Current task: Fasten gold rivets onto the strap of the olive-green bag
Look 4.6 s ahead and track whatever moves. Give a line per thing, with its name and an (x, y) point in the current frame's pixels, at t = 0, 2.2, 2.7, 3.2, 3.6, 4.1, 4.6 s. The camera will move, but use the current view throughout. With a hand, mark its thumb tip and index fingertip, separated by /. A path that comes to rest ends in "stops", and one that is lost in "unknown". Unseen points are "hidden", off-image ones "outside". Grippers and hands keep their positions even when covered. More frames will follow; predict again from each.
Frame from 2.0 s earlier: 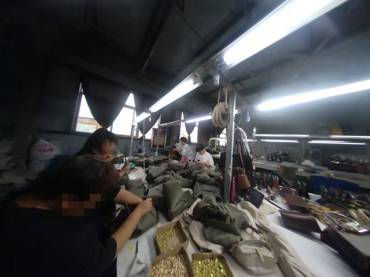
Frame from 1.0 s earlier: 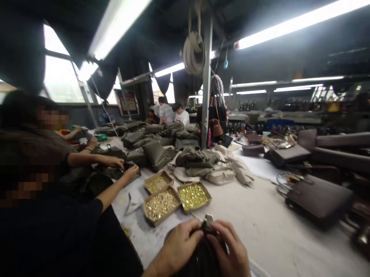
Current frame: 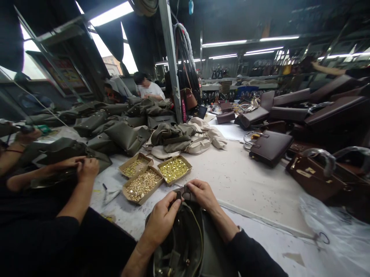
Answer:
olive-green bag with strap: (186, 242) hidden (173, 213) (186, 238) (186, 247) (190, 245) (189, 244)
right hand: (187, 184)/(185, 189) (136, 172)/(138, 169) (121, 163)/(123, 164) (155, 240)/(157, 244) (185, 219)/(181, 219) (193, 217)/(190, 217) (196, 220)/(193, 221)

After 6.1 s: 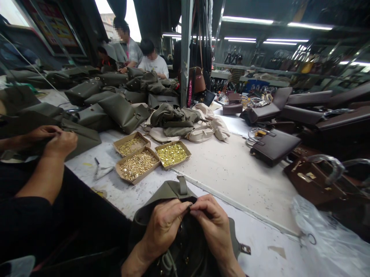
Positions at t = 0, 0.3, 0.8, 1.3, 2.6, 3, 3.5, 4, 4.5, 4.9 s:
left hand: (186, 211)/(193, 209) (185, 209)/(192, 207) (186, 209)/(193, 204) (186, 211)/(193, 205) (168, 199)/(178, 191) (179, 186)/(177, 183) (181, 188)/(181, 184) (186, 181)/(183, 189) (185, 183)/(183, 187) (185, 181)/(183, 186)
right hand: (193, 210)/(192, 211) (192, 208)/(191, 209) (193, 209)/(192, 210) (194, 209)/(192, 209) (195, 205)/(190, 202) (196, 192)/(192, 191) (192, 184)/(191, 186) (193, 185)/(192, 187) (190, 195)/(186, 197) (187, 198)/(183, 201)

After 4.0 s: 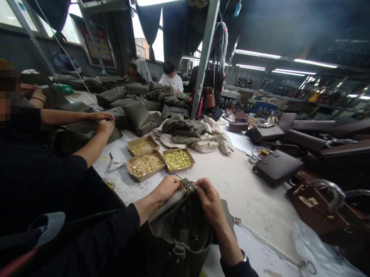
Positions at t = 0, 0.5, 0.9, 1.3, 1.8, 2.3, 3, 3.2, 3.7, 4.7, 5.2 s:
left hand: (189, 184)/(185, 191) (189, 185)/(186, 189) (189, 183)/(186, 188) (191, 187)/(189, 192) (193, 188)/(184, 193) stops
right hand: (195, 187)/(194, 189) (192, 196)/(188, 197) (188, 199)/(185, 202) (196, 195)/(191, 197) (195, 196)/(192, 196) (196, 194)/(193, 193) (195, 196)/(190, 198) (197, 196)/(192, 198) (199, 197)/(193, 198) (196, 196)/(198, 195) (193, 195)/(191, 188)

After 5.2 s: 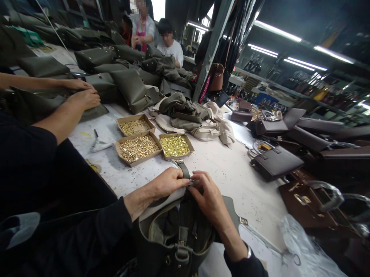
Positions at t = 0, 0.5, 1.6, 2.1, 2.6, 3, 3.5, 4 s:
olive-green bag with strap: (179, 231) (177, 233) (178, 229) (177, 230) (179, 228) (183, 226) (181, 226) (186, 227)
left hand: (191, 184)/(189, 187) (186, 190)/(189, 185) (186, 189)/(189, 188) (185, 187)/(189, 181) (188, 189)/(189, 182) (189, 189)/(191, 183) (186, 188)/(190, 183) (190, 186)/(196, 188)
right hand: (192, 188)/(191, 180) (194, 185)/(188, 181) (186, 181)/(189, 182) (194, 188)/(190, 190) (191, 188)/(188, 185) (192, 189)/(189, 186) (191, 186)/(190, 188) (197, 190)/(195, 181)

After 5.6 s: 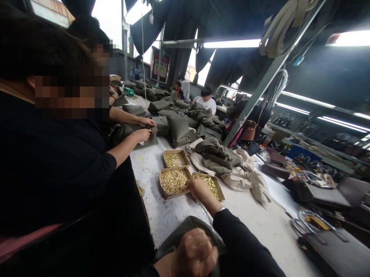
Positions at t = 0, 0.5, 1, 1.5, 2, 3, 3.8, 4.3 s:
olive-green bag with strap: hidden (187, 243) (198, 260) outside outside stops
gold rivet cap: hidden hidden hidden (220, 225) (215, 238) hidden hidden hidden
right hand: (190, 187)/(188, 190) (185, 187)/(182, 187) (187, 178)/(186, 181) (223, 223)/(221, 222) (216, 236)/(214, 238) (213, 239)/(211, 240) (214, 241)/(213, 240) (213, 242)/(213, 239)

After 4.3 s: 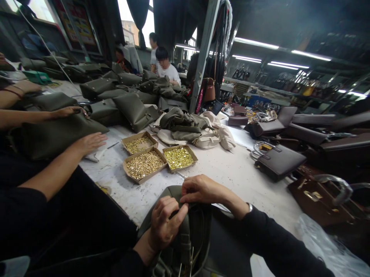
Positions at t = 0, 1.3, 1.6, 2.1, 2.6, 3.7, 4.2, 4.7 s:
olive-green bag with strap: (188, 237) (187, 236) (187, 237) (186, 244) (186, 254) (198, 224) (198, 227) (204, 221)
left hand: (180, 211)/(188, 207) (178, 211)/(188, 208) (179, 213)/(188, 207) (179, 207)/(180, 204) (177, 198)/(179, 196) unknown
right hand: (181, 202)/(182, 200) (183, 200)/(182, 202) (186, 199)/(184, 202) (177, 199)/(182, 199) (181, 215)/(192, 212) (232, 238)/(220, 240) (218, 269)/(210, 246) (249, 273)/(241, 275)

